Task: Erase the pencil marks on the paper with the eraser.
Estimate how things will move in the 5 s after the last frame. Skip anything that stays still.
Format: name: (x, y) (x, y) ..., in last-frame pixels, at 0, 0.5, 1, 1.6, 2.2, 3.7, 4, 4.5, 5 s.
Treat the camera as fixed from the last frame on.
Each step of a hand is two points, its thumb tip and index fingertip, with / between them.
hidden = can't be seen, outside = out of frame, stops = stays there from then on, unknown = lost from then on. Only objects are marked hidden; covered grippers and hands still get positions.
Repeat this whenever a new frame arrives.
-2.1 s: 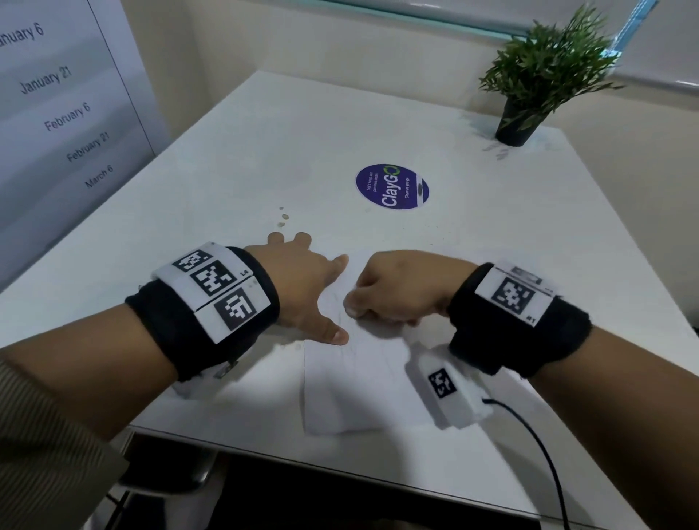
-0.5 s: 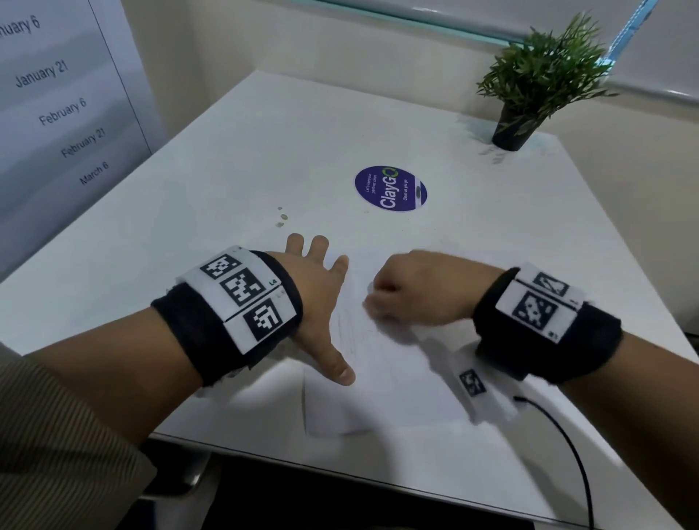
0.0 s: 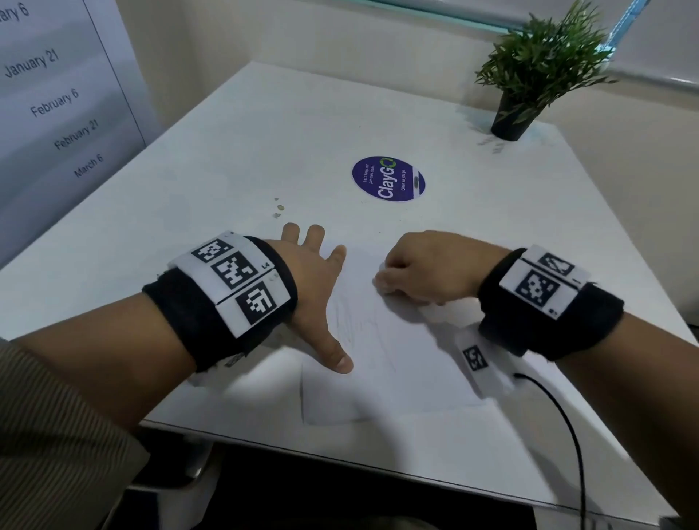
left hand: (345, 371)/(335, 245) (348, 369)/(335, 244) (352, 375)/(378, 262) (357, 397)/(381, 269) (357, 396)/(379, 264) (359, 402)/(380, 267) (358, 400)/(380, 266) (356, 402)/(378, 267) (349, 406)/(345, 252)
right hand: (374, 280)/(408, 301) (375, 300)/(412, 319) (381, 298)/(417, 322) (365, 326)/(397, 353) (378, 326)/(421, 348) (395, 342)/(441, 354) (382, 341)/(430, 351) (399, 311)/(438, 330) (446, 230)/(451, 254)

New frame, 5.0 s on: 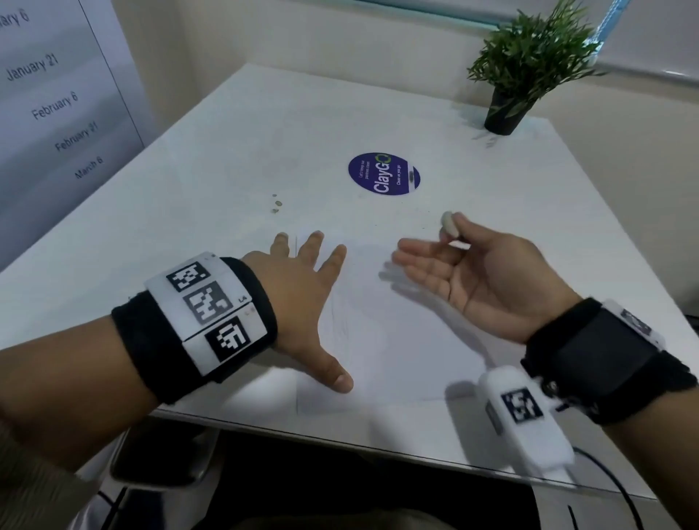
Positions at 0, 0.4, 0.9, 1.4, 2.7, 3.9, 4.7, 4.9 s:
small grey-white eraser: (449, 224) (427, 217) (354, 271) (363, 217) (335, 276) hidden hidden hidden
left hand: (348, 392)/(342, 245) (351, 389)/(314, 249) (343, 384)/(311, 249) (343, 388)/(311, 251) (326, 333)/(291, 287) (335, 334)/(306, 271) stops
right hand: (439, 219)/(445, 241) (420, 212)/(423, 232) (350, 257)/(357, 279) (359, 215)/(359, 230) (341, 276)/(353, 292) (324, 279)/(346, 301) (330, 282)/(355, 310) (344, 268)/(373, 291)

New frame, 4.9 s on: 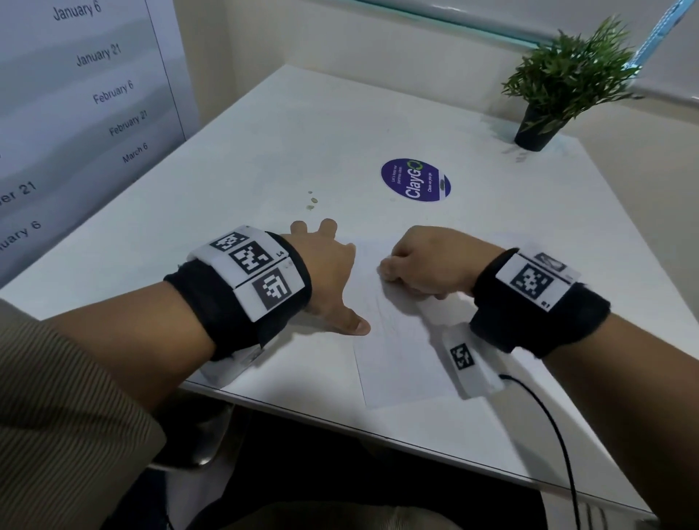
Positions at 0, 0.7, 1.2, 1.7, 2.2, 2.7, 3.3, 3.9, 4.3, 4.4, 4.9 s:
left hand: (364, 328)/(334, 268) (364, 332)/(332, 269) (362, 343)/(344, 259) (387, 378)/(388, 257) stops
right hand: (378, 267)/(406, 292) (373, 302)/(404, 326) (403, 280)/(431, 309) (378, 312)/(414, 332) (378, 311)/(407, 325) (392, 299)/(429, 317) (395, 308)/(432, 328) (392, 325)/(429, 345) (383, 352)/(422, 370) (395, 336)/(432, 358) (415, 319)/(457, 338)

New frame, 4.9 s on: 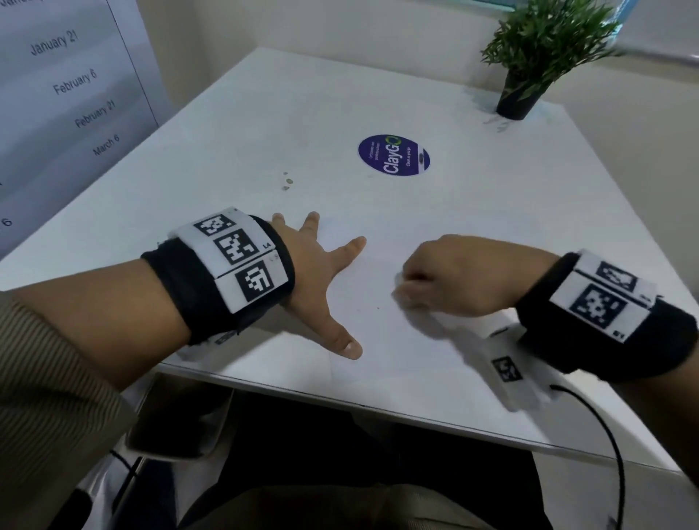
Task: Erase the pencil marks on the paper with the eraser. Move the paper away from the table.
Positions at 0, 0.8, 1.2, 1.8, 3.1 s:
white sheet of paper: (421, 322) (414, 271) (460, 143) (483, 97) outside
small grey-white eraser: hidden (531, 199) (553, 165) (602, 158) outside
left hand: (364, 351)/(363, 232) (318, 231)/(329, 213) (344, 161)/(348, 129) (354, 112)/outside outside/(695, 167)
right hand: (391, 292)/(433, 307) (529, 195)/(533, 213) (577, 154)/(545, 185) (624, 159)/(585, 170) outside

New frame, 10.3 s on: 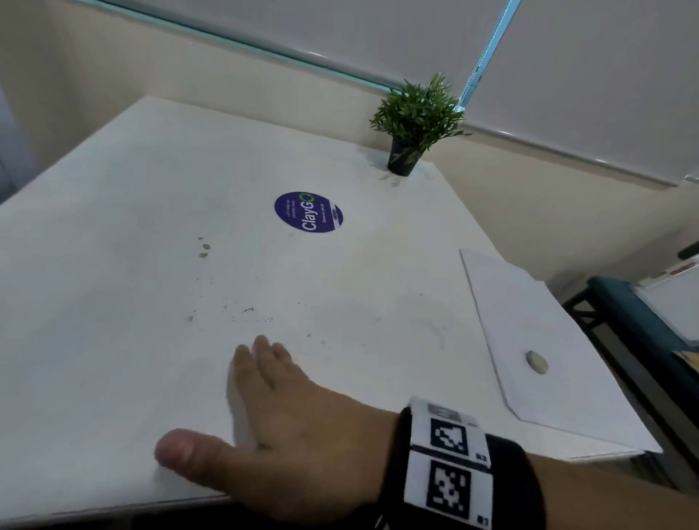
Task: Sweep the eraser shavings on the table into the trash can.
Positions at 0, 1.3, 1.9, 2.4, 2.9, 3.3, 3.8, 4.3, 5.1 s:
dark eraser shavings: hidden hidden (255, 302) (229, 313) (197, 325) (167, 337) stops

